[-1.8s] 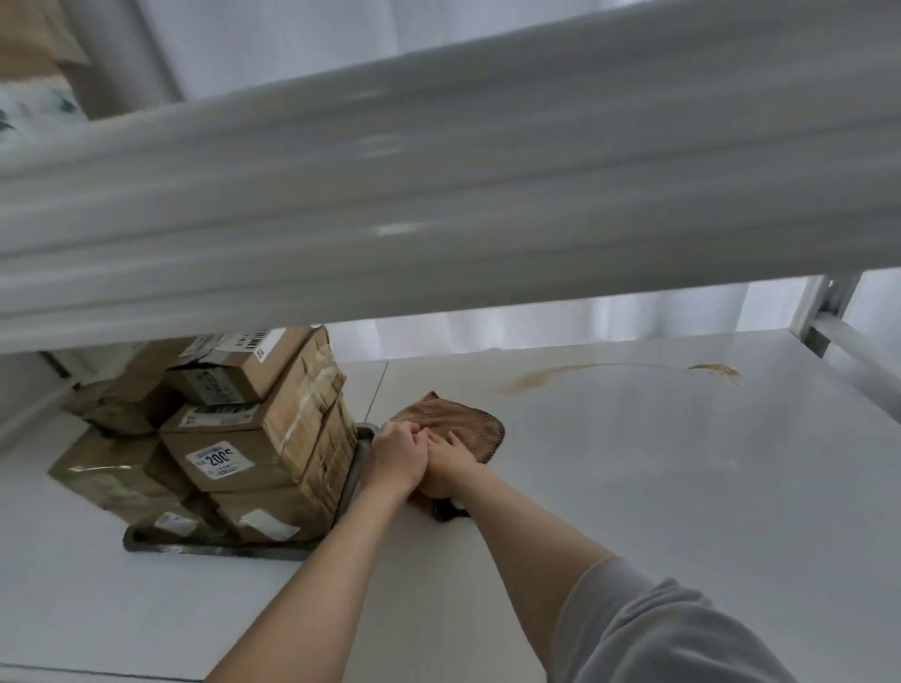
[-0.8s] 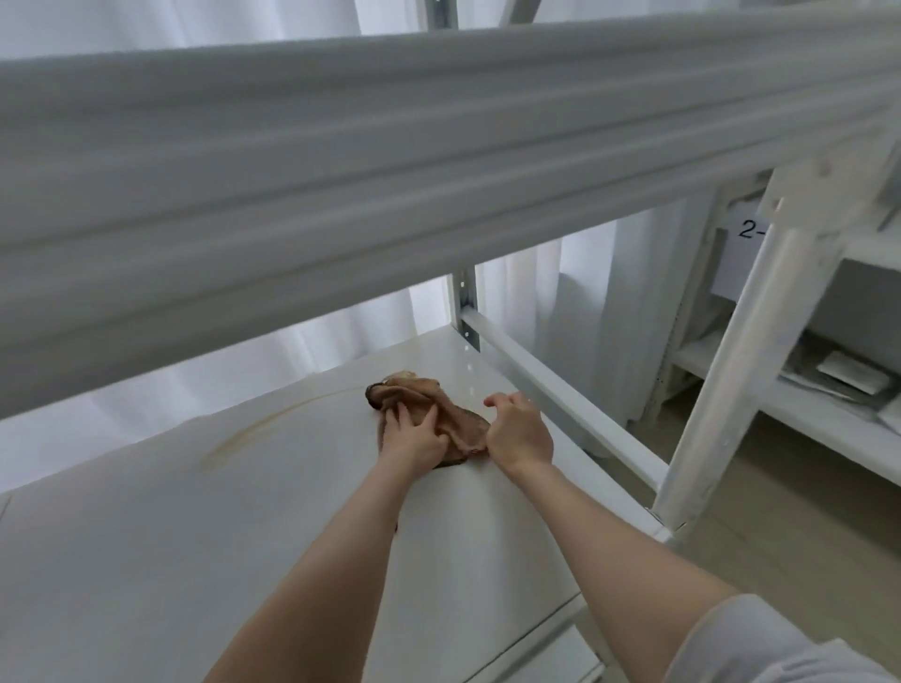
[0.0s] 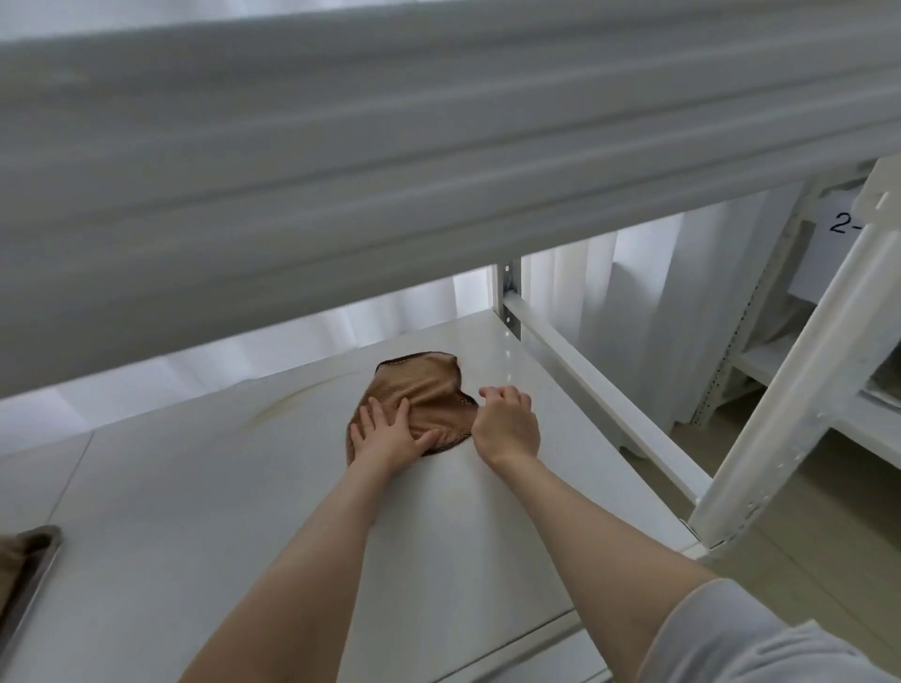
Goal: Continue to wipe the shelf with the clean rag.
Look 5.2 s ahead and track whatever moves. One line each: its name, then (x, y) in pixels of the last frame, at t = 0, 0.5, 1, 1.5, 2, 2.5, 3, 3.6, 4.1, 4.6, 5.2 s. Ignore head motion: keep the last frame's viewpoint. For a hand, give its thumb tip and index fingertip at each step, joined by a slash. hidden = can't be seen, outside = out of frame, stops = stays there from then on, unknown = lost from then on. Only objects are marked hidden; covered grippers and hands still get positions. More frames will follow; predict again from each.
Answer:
brown rag: (415, 399) (439, 416) (494, 455) (220, 540) (192, 468) (334, 390) (287, 452) (395, 466) (495, 422) (328, 406) (481, 346)
left hand: (439, 428)/(403, 395) (493, 444)/(469, 404) (508, 483)/(497, 455) (220, 565)/(183, 556) (196, 490)/(171, 467) (327, 414)/(316, 393) (288, 504)/(261, 465) (383, 502)/(366, 461) (477, 453)/(463, 437) (329, 431)/(285, 421) (479, 388)/(476, 370)
right hand: (489, 404)/(484, 383) (505, 410)/(493, 393) (518, 438)/(515, 419) (260, 548)/(244, 537) (195, 500)/(205, 464) (347, 404)/(350, 375) (284, 487)/(302, 440) (396, 504)/(414, 448) (527, 424)/(519, 407) (338, 425)/(337, 401) (482, 363)/(518, 335)

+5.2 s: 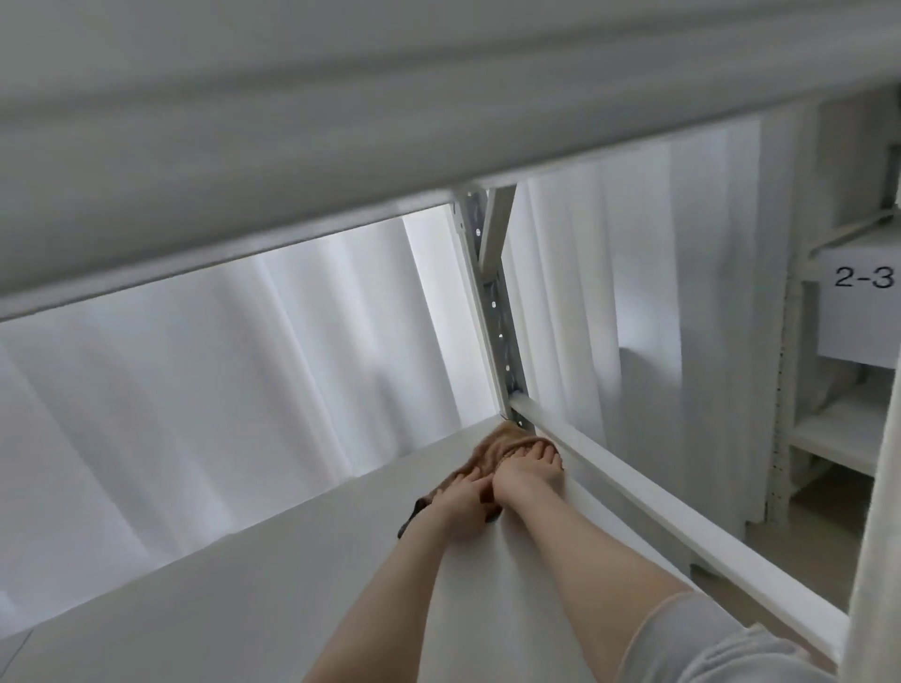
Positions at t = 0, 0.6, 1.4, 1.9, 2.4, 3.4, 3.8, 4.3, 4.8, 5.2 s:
brown rag: (493, 458) (387, 489) (473, 524) (224, 620) outside (471, 653) outside outside (624, 680) outside
left hand: (497, 511)/(491, 487) (386, 517)/(372, 508) (470, 575)/(454, 534) outside/(200, 642) outside outside/(467, 671) outside outside outside outside
right hand: (497, 478)/(533, 439) (399, 506)/(411, 475) (504, 531)/(503, 500) (232, 650)/(260, 590) outside (502, 670)/(522, 585) outside outside outside/(659, 622) outside

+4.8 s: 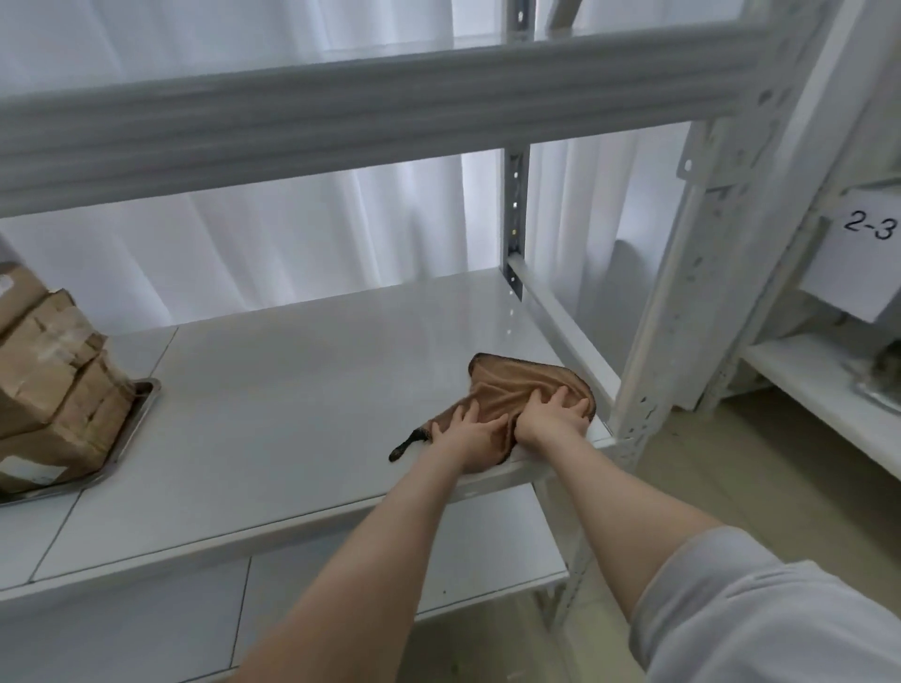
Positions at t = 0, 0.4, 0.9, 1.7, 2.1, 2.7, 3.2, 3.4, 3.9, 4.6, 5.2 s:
brown rag: (510, 399) (419, 429) (138, 511) (443, 444) (537, 418) (419, 353) (480, 324) (502, 345) (523, 417) (250, 497) (115, 525)
left hand: (512, 440)/(512, 414) (401, 471)/(407, 455) (128, 577)/(91, 545) (458, 493)/(459, 445) (544, 459)/(551, 411) (433, 370)/(401, 339) (483, 339)/(476, 314) (503, 360)/(505, 333) (521, 467)/(522, 412) (231, 536)/(251, 468) (88, 569)/(98, 503)
right hand: (520, 423)/(541, 386) (427, 447)/(451, 425) (104, 598)/(163, 500) (459, 455)/(462, 422) (559, 417)/(564, 391) (427, 361)/(419, 341) (484, 338)/(502, 312) (506, 360)/(526, 330) (521, 449)/(549, 401) (262, 525)/(257, 467) (107, 574)/(90, 522)

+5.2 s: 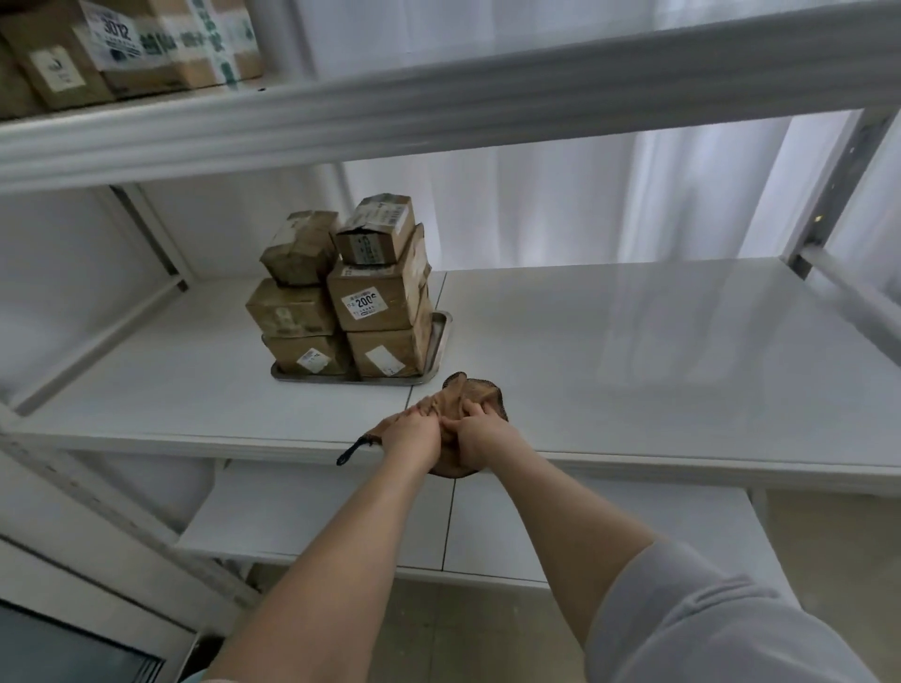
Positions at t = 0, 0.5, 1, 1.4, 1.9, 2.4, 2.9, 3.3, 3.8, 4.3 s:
brown rag: (450, 418) (600, 438) (655, 492) (578, 408) (560, 330) (568, 311) (560, 316) (545, 304) (537, 289) (553, 299)
left hand: (433, 447)/(433, 398) (600, 456)/(589, 436) (624, 476)/(632, 485) (557, 372)/(576, 361) (541, 307)/(547, 317) (548, 276)/(547, 266) (565, 260)/(549, 295) (543, 264)/(545, 269) (539, 253)/(540, 259) (501, 266)/(501, 256)
right hand: (452, 454)/(434, 411) (605, 433)/(606, 417) (681, 501)/(674, 495) (584, 391)/(593, 393) (600, 311)/(577, 299) (599, 296)/(595, 299) (574, 264)/(565, 260) (560, 260)/(567, 286) (557, 274)/(560, 284) (603, 281)/(603, 276)

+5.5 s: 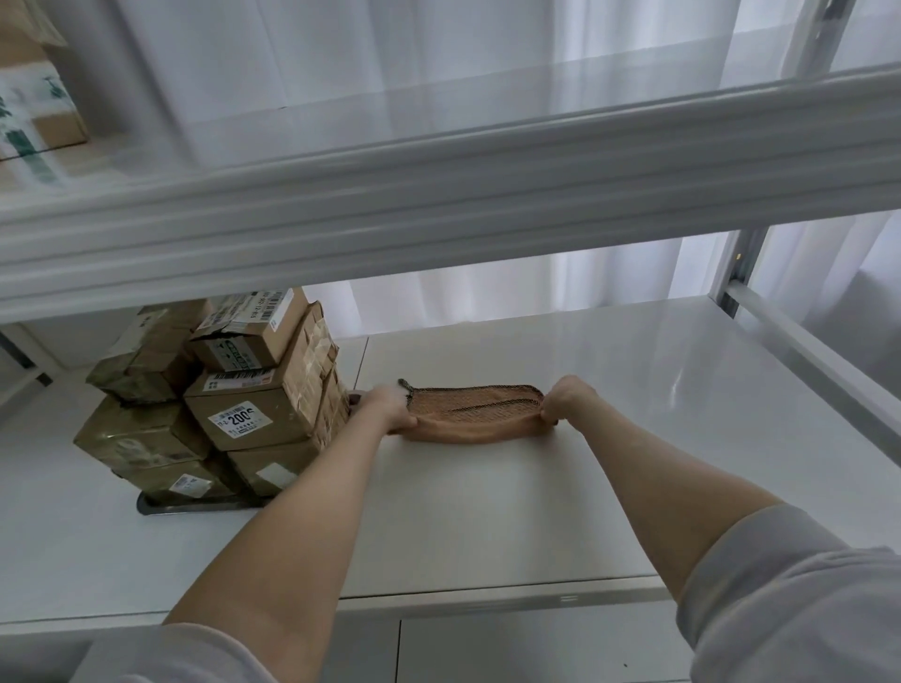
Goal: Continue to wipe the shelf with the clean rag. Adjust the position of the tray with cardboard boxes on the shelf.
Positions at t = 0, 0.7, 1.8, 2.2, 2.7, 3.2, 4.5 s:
brown rag: (472, 413) (514, 425) (514, 405) (479, 417) stops
left hand: (414, 414)/(397, 412) (521, 412)/(519, 386) (500, 405)/(498, 390) (445, 422)/(444, 421) (360, 475)/(356, 478) (155, 504)/(142, 505) (157, 506)/(161, 503)
right hand: (546, 419)/(549, 415) (555, 410)/(551, 419) (519, 408)/(522, 394) (512, 393)/(503, 381) (400, 419)/(393, 432) (331, 399)/(327, 423) (326, 405)/(336, 416)

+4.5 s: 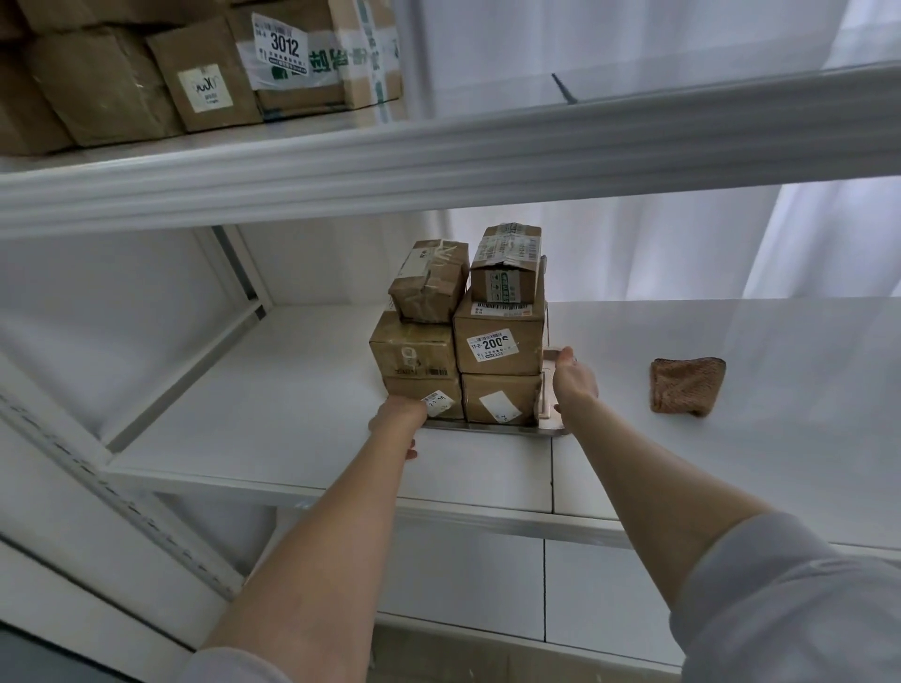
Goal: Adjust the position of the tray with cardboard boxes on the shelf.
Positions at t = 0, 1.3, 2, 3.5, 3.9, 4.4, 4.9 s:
brown rag: (686, 384) (669, 384) (615, 409) (610, 355) stops
metal tray stacked with cardboard boxes: (465, 341) (464, 337) (464, 337) (508, 326) (523, 324) stops
left hand: (420, 414)/(413, 414) (657, 375)/(631, 378) (605, 396)/(602, 396) (435, 403)/(435, 399) (451, 399)/(445, 392) stops
right hand: (572, 348)/(563, 363) (690, 379)/(685, 378) (620, 397)/(617, 401) (601, 378)/(593, 371) (613, 378)/(602, 375) (612, 376)/(600, 378) (622, 399)/(630, 401)

